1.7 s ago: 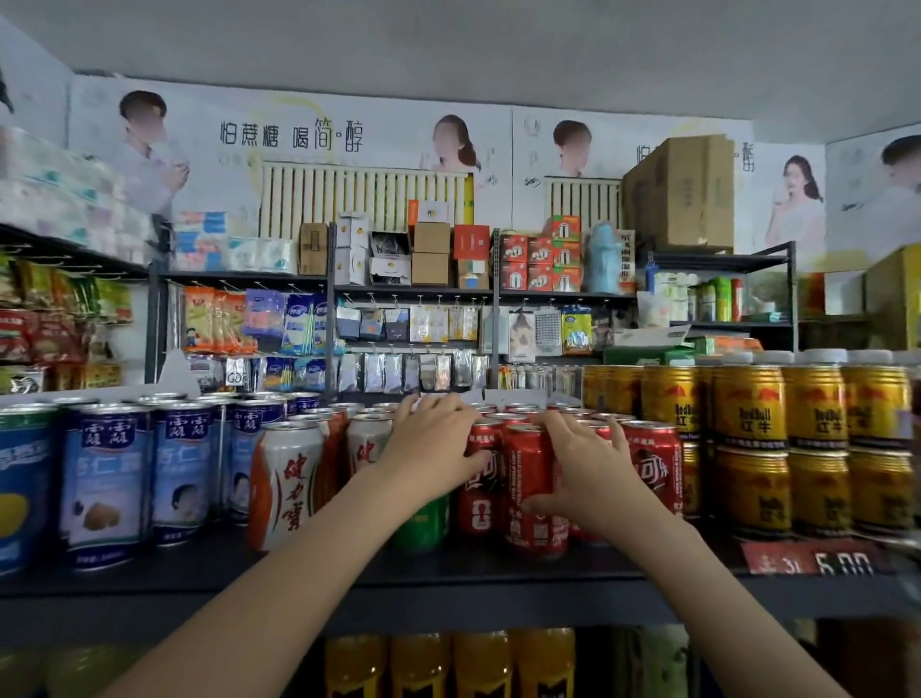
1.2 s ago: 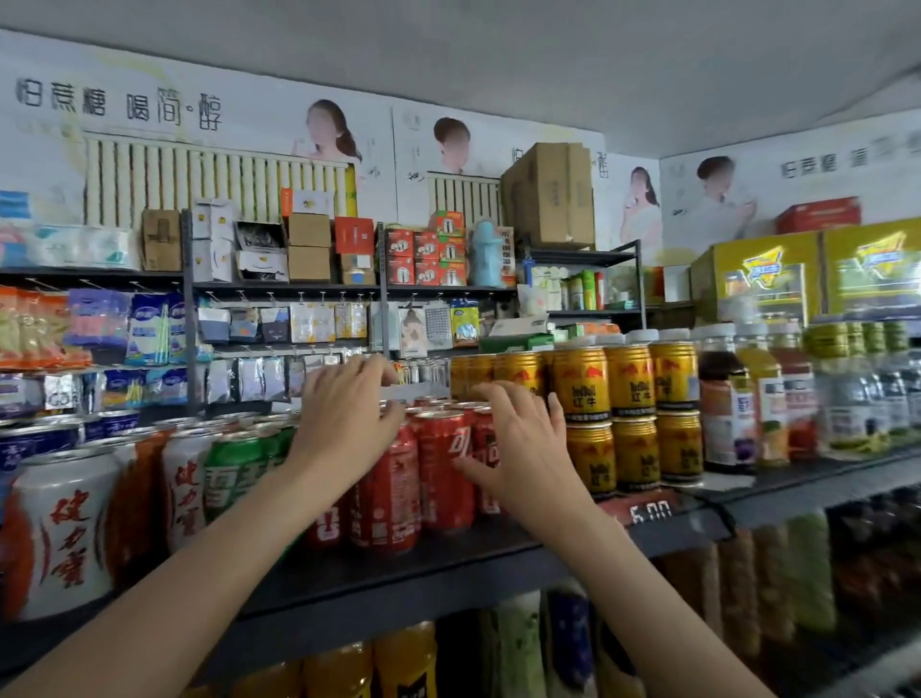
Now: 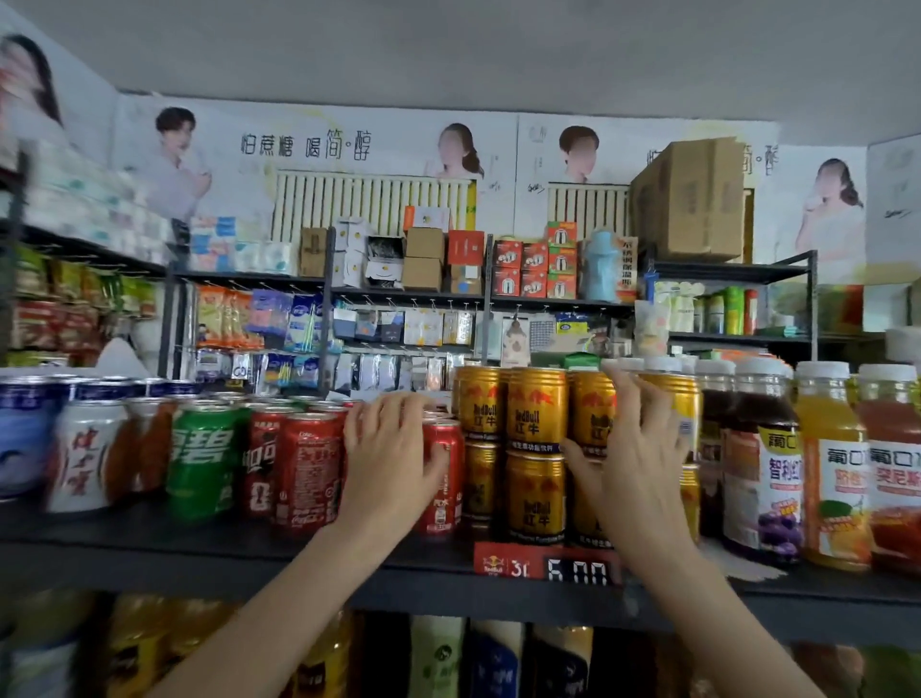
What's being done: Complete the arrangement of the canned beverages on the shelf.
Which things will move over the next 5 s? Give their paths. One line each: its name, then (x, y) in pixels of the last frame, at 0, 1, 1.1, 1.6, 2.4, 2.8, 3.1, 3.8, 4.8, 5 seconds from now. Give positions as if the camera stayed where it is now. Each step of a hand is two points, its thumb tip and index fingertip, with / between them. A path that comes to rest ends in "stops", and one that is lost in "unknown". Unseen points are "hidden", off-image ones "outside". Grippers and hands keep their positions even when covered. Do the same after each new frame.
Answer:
white and orange Jianlibao can: hidden hidden hidden hidden (359, 339) (156, 353) (156, 357) (136, 463) stops
red Coke Zero can: (440, 475) (440, 475) (440, 475) (440, 475) (440, 475) (440, 475) (440, 475) (440, 475) (399, 472) (403, 464)
left hand: (440, 436)/(433, 397) (334, 452)/(339, 423) (333, 434)/(338, 422) (349, 411)/(381, 410) (363, 337)/(370, 309) (184, 336)/(169, 314) (180, 331)/(159, 315) (125, 416)/(188, 361) (355, 407)/(380, 414) (346, 407)/(375, 416)
right hand: (564, 444)/(604, 371) (368, 412)/(381, 402) (395, 363)/(399, 365) (415, 413)/(414, 403) (346, 317)/(344, 281) (154, 325)/(164, 299) (128, 327)/(151, 304) (140, 414)/(159, 390) (396, 472)/(407, 420) (405, 464)/(403, 410)

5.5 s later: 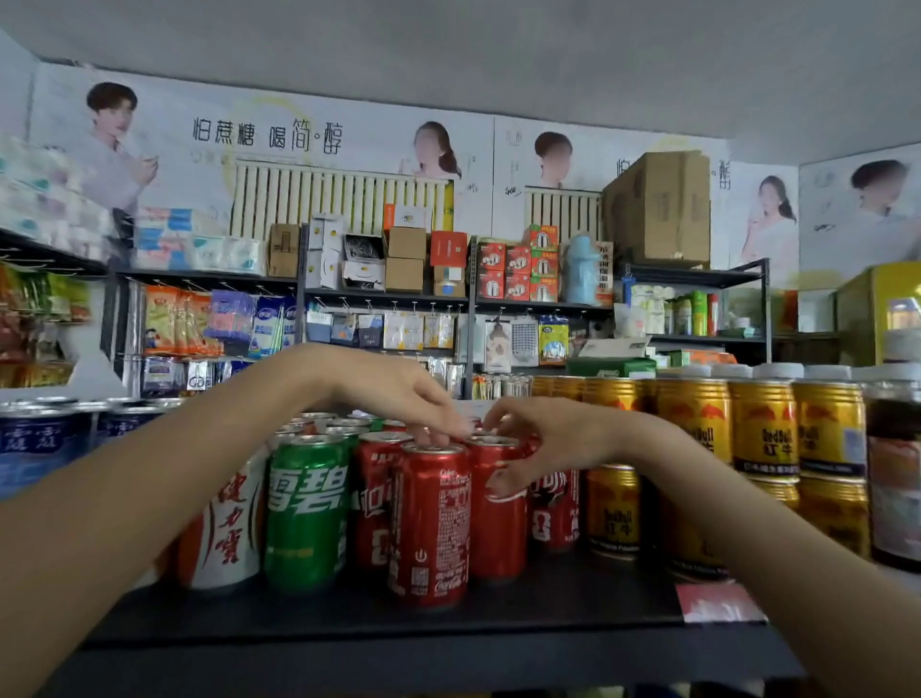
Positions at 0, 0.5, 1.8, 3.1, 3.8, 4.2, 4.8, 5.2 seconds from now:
red Coca-Cola can: (497, 508) (587, 521) (315, 505) hidden hidden hidden hidden hidden
blue Lulu almond milk can: hidden hidden (9, 494) hidden hidden hidden (54, 485) (90, 483)
left hand: (479, 431)/(473, 443) (456, 493)/(469, 446) outside outside outside outside outside outside/(32, 419)
right hand: (488, 483)/(481, 430) (540, 493)/(545, 431) (10, 416)/(37, 393) outside outside outside (55, 421)/(60, 403) (101, 441)/(124, 407)

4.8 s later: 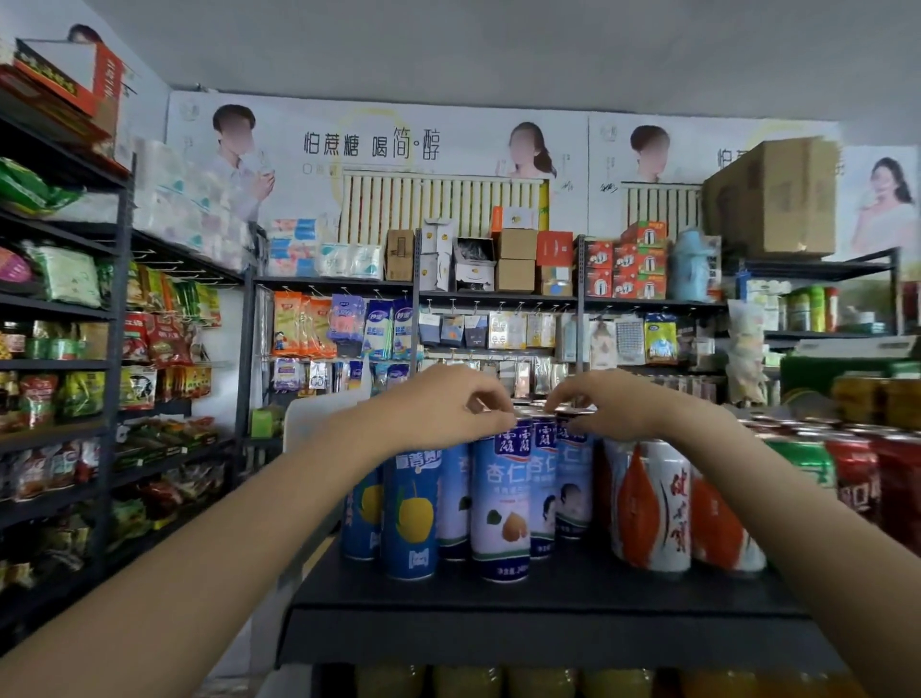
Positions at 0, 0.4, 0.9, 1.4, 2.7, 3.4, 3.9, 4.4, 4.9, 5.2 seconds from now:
white and orange Jianlibao can: (651, 505) (651, 505) (663, 502) (677, 503) stops
blue Lulu almond milk can: (502, 499) (502, 499) (502, 499) (502, 499) (502, 499) (502, 499) (502, 499) (496, 498) (515, 494) (536, 488)
blue Lulu almond milk can: (541, 486) (541, 486) (541, 486) (541, 486) (541, 486) (535, 483) (544, 481) (559, 484) (606, 490) (606, 490)
blue Lulu almond milk can: (574, 475) (573, 473) (586, 472) (586, 472) (586, 472) (599, 472) (610, 468) (629, 476) (629, 476) hidden
left hand: (518, 413)/(518, 410) (554, 432)/(532, 417) (561, 426)/(551, 407) (556, 424)/(552, 411) (555, 404)/(554, 402) (543, 407)/(539, 407) (549, 402)/(550, 406) (541, 425)/(528, 415) (546, 436)/(542, 421) (559, 433)/(556, 418)
right hand: (562, 419)/(538, 404) (579, 437)/(570, 407) (638, 482)/(600, 425) (660, 487)/(614, 426) (558, 403)/(548, 401) (585, 432)/(578, 416) (582, 422)/(582, 407) (541, 436)/(555, 417) (591, 436)/(605, 414) (590, 429)/(592, 414)

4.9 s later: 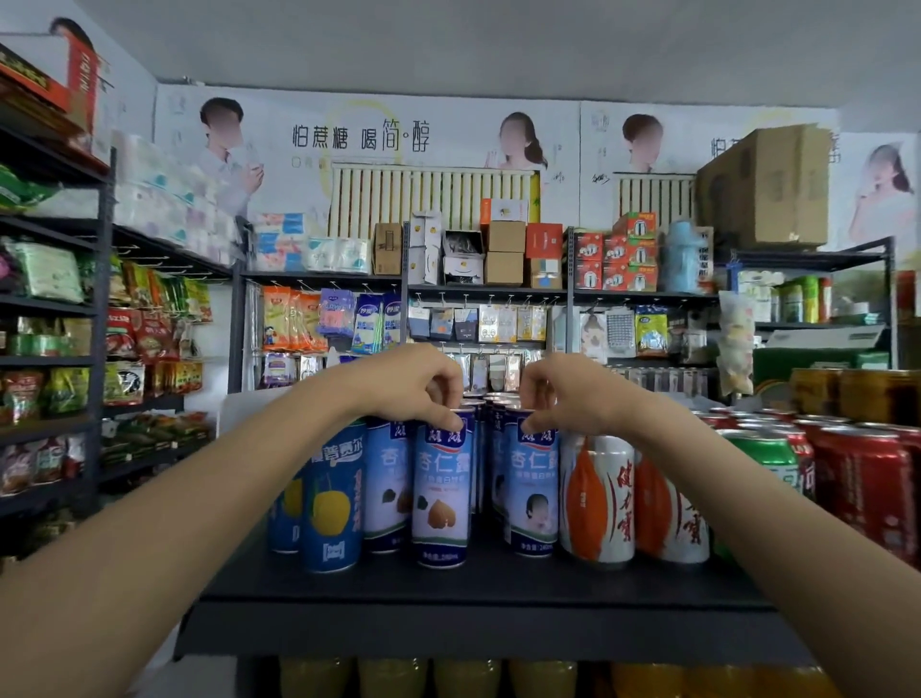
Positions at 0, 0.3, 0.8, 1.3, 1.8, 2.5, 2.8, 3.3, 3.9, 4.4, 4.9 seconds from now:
blue Lulu almond milk can: (442, 486) (469, 481) (472, 485) (472, 485) (472, 485) (470, 472) (463, 466) (456, 471) (456, 471) hidden hidden
blue Lulu almond milk can: (386, 482) (386, 482) (386, 482) (386, 482) (386, 482) (386, 482) (386, 482) (386, 482) (387, 479) (456, 479) (474, 479)
left hand: (465, 428)/(458, 413) (483, 426)/(477, 410) (432, 388)/(439, 389) (424, 396)/(438, 396) (423, 392)/(433, 392) (411, 396)/(416, 398) (418, 394)/(416, 397) (442, 404)/(416, 405) (378, 406)/(363, 407) (359, 426)/(349, 408) (356, 429)/(346, 413)
right hand: (517, 428)/(526, 406) (513, 422)/(515, 406) (482, 398)/(473, 395) (475, 399)/(475, 402) (480, 380)/(471, 392) (475, 423)/(475, 407) (473, 417)/(474, 404) (517, 436)/(523, 412) (397, 419)/(394, 407) (450, 422)/(457, 407) (413, 402)/(415, 393)

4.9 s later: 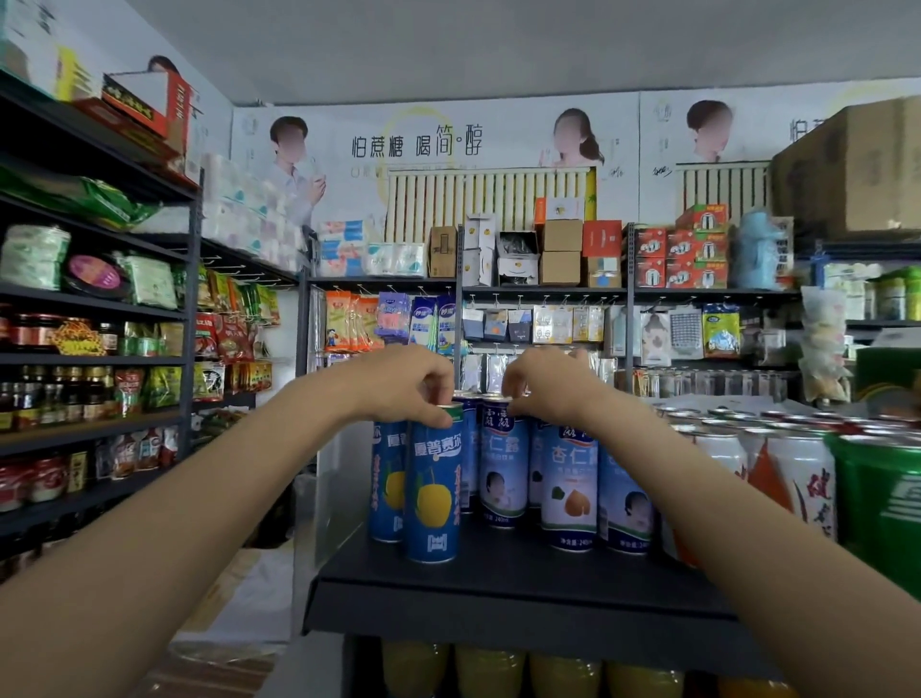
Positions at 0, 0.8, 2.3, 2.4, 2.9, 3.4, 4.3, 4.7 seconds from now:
blue pear drink can with green rim: (433, 482) (435, 495) (435, 483) (436, 480) (451, 471) (451, 471) (451, 471) (441, 468)
blue Lulu almond milk can: (504, 462) (517, 480) stops
left hand: (455, 425)/(448, 409) (462, 391)/(465, 389) (414, 395)/(421, 398) (416, 398)/(420, 401) (426, 381)/(427, 381) (443, 394)/(445, 390) (437, 389)/(436, 391) (431, 432)/(443, 392)
right hand: (503, 400)/(503, 391) (513, 366)/(504, 371) (437, 422)/(440, 410) (440, 421)/(446, 407) (442, 374)/(446, 375) (460, 398)/(453, 389) (434, 378)/(435, 378) (444, 428)/(428, 389)

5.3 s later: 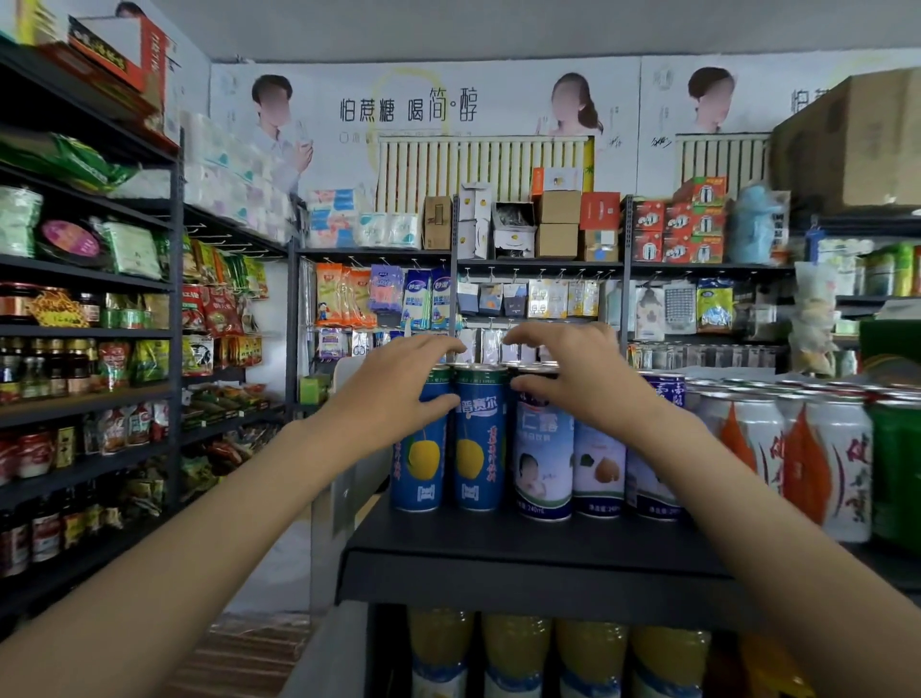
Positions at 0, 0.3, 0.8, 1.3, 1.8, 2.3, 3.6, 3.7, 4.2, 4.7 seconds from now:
white and orange Jianlibao can: (827, 468) (827, 468) (827, 468) (827, 468) (827, 468) (827, 468) (837, 467) (846, 469) (831, 468) (818, 466)
white and orange Jianlibao can: (741, 443) (741, 443) (741, 443) (741, 443) (762, 477) (759, 476) (862, 468) (849, 467) (862, 464) (882, 466)
left hand: (466, 392)/(473, 333) (510, 432)/(517, 367) (554, 437)/(556, 336) (566, 440)/(565, 346) (626, 435)/(603, 348) (612, 434)/(594, 347) (784, 483)/(723, 378) (781, 480)/(715, 379) (789, 477)/(749, 367) (801, 475)/(748, 341)
right hand: (502, 374)/(496, 329) (529, 436)/(531, 355) (610, 429)/(607, 333) (610, 420)/(611, 356) (662, 427)/(668, 364) (650, 418)/(658, 359) (827, 471)/(804, 393) (835, 441)/(799, 383) (829, 461)/(748, 380) (826, 463)/(759, 359)

